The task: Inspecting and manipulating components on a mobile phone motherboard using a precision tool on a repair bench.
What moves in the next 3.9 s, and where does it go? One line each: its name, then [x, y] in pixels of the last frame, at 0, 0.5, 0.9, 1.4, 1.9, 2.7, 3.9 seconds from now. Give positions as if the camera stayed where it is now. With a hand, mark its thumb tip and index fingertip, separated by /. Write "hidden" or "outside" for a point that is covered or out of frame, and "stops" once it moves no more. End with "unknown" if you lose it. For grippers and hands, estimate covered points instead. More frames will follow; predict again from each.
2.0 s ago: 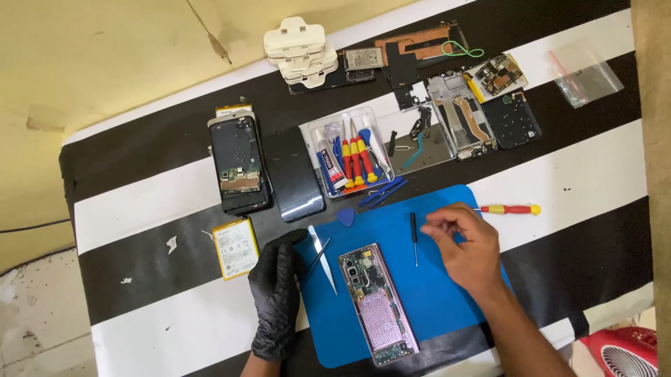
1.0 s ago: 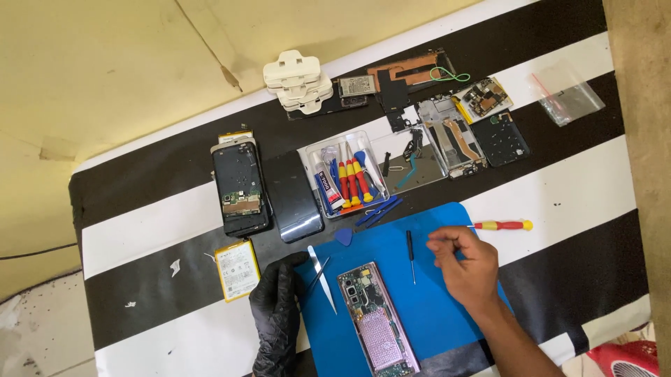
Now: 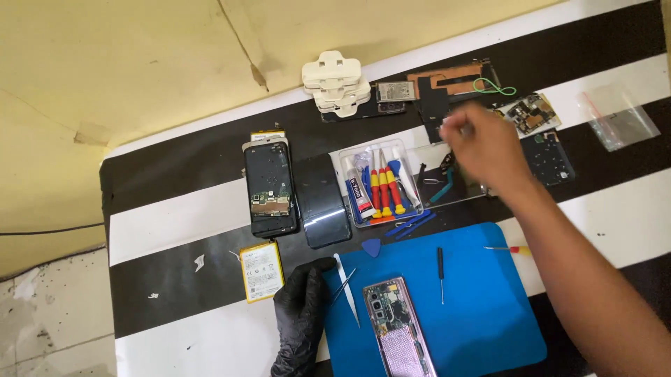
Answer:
silver phone battery with white label: [395, 91] [392, 89] [419, 87] [425, 262] [403, 325] [395, 330] [401, 359]
left hand: [317, 273]/[327, 264] [320, 273]/[329, 262] [320, 274]/[329, 262] [369, 312]/[369, 278] [378, 325]/[387, 326] [356, 307]/[361, 292] [358, 303]/[365, 291]
right hand: [444, 131]/[447, 129] [416, 102]/[391, 67] [425, 105]/[416, 78] [438, 283]/[420, 249] [408, 349]/[397, 305] [402, 330]/[390, 306] [400, 359]/[384, 322]

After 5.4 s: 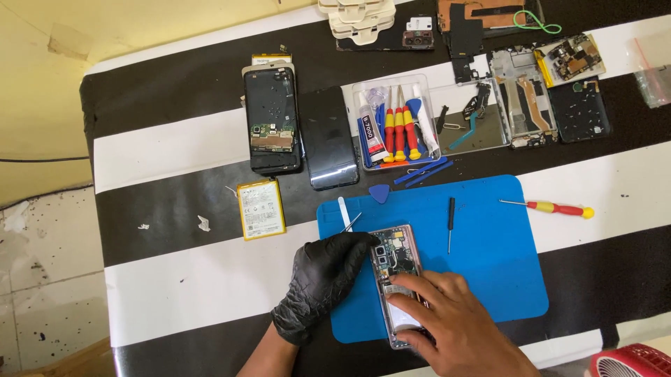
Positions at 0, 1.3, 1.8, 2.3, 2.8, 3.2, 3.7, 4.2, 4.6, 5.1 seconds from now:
left hand: [364, 250]/[371, 237] [378, 268]/[389, 254] [385, 278]/[384, 254] [393, 279]/[395, 255] [397, 283]/[403, 258] [391, 281]/[402, 257] [379, 281]/[395, 259] [368, 290]/[388, 269] [360, 289]/[383, 271] [362, 291]/[387, 276]
right hand: [399, 336]/[388, 299] [397, 340]/[385, 281] [410, 326]/[401, 282] [403, 323]/[395, 283] [406, 325]/[398, 282] [405, 325]/[397, 286] [409, 327]/[395, 298] [402, 324]/[395, 293] [401, 318]/[395, 290] [398, 316]/[391, 284]

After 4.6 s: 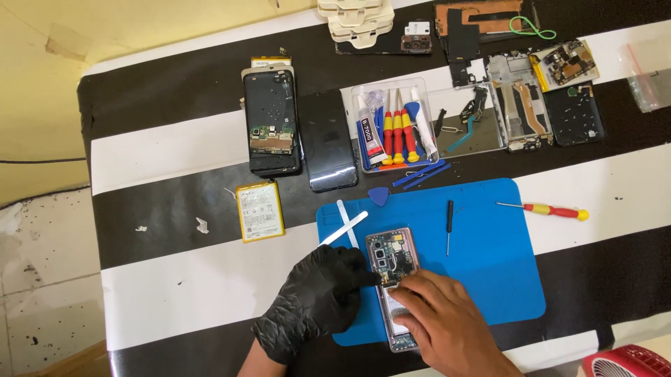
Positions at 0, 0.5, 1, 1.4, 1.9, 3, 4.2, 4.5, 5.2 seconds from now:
left hand: [358, 292]/[381, 273] [360, 294]/[385, 278] [378, 285]/[393, 273] [406, 304]/[414, 294] [407, 321]/[410, 307] [394, 293]/[385, 261] [395, 292]/[387, 262] [394, 294]/[385, 259] [394, 294]/[386, 256]
right hand: [399, 320]/[393, 292] [396, 319]/[390, 287] [408, 320]/[400, 294] [410, 308]/[409, 275] [401, 324]/[406, 296] [408, 289]/[406, 275] [409, 279]/[403, 272] [408, 293]/[407, 276] [412, 298]/[407, 276]

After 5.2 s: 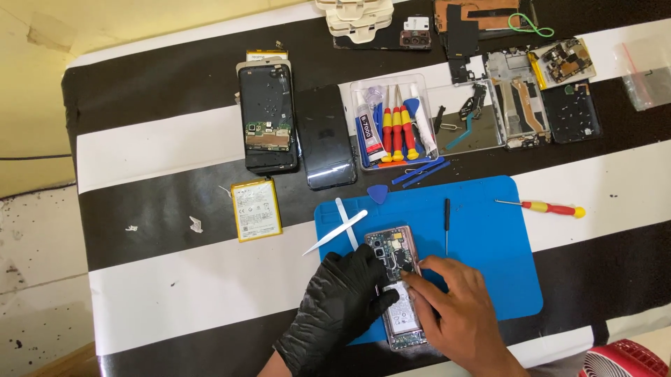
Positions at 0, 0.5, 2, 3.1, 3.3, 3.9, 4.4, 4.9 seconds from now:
metal tweezers: [337, 231] [337, 231] [459, 267] [437, 243] [436, 246] [437, 243] [440, 244] [434, 248]
left hand: [396, 292]/[388, 253] [397, 291]/[390, 251] [383, 267]/[386, 232] [401, 270]/[369, 211] [403, 273]/[370, 212] [403, 272]/[370, 211] [400, 270]/[370, 211] [399, 265]/[367, 209]
right hand: [414, 296]/[409, 274] [408, 302]/[407, 277] [423, 282]/[416, 270] [419, 260]/[416, 258] [417, 261]/[416, 260] [419, 258]/[415, 257] [420, 259]/[419, 258] [413, 260]/[413, 258]

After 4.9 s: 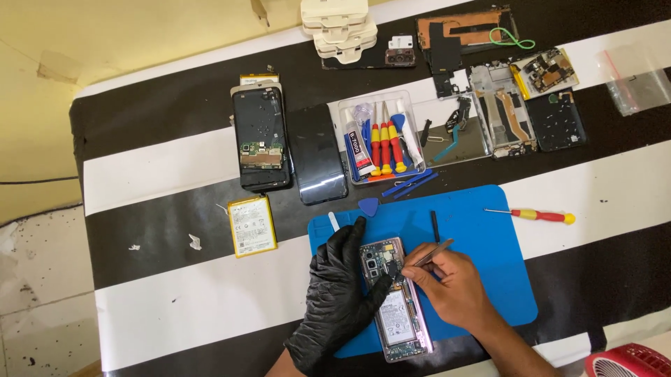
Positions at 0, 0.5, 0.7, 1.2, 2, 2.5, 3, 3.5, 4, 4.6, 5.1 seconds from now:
metal tweezers: [428, 259] [430, 261] [429, 261] [429, 265] [443, 265] [441, 319] [435, 316] [437, 314] [436, 319] [450, 300] [447, 298]
left hand: [391, 277]/[358, 223] [389, 276]/[361, 224] [390, 280]/[359, 226] [395, 281]/[361, 224] [395, 292]/[364, 230] [399, 309]/[371, 232] [400, 310]/[370, 232] [404, 329]/[373, 239] [406, 328]/[368, 238] [382, 285]/[372, 240] [370, 275]/[367, 240]
right hand: [405, 271]/[405, 269] [405, 271]/[403, 269] [406, 274]/[405, 272] [405, 276]/[405, 276] [419, 279]/[418, 278] [417, 329]/[417, 332] [414, 327]/[415, 326] [416, 325]/[416, 325] [412, 330]/[414, 333] [432, 310]/[428, 307] [426, 314]/[423, 309]

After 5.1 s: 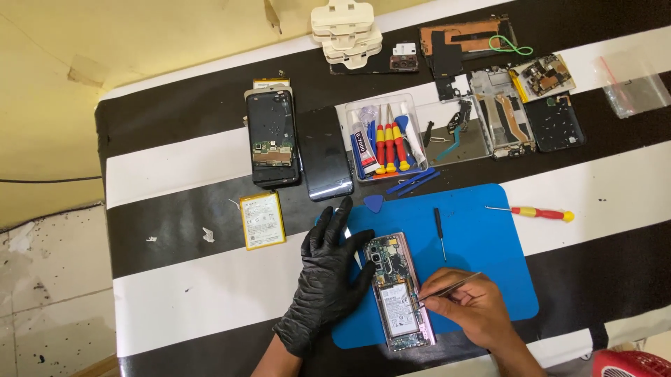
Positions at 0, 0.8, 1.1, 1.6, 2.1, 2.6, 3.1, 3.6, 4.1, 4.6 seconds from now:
metal tweezers: [449, 288] [461, 278] [452, 284] [448, 286] [446, 291] [440, 283] [482, 249] [491, 248] [543, 199] [513, 113]
left hand: [374, 266]/[372, 232] [368, 256]/[362, 220] [408, 295]/[384, 228] [410, 302]/[382, 228] [411, 306]/[380, 228] [405, 301]/[381, 230] [355, 252]/[347, 217] [349, 242]/[350, 214] stops
right hand: [428, 304]/[425, 299] [441, 288]/[438, 287] [429, 293]/[428, 293] [425, 297]/[437, 304] [422, 300]/[417, 300] [420, 295]/[422, 299] [462, 264]/[459, 259] [472, 259]/[476, 230] [508, 212]/[499, 215] [484, 119]/[494, 118]

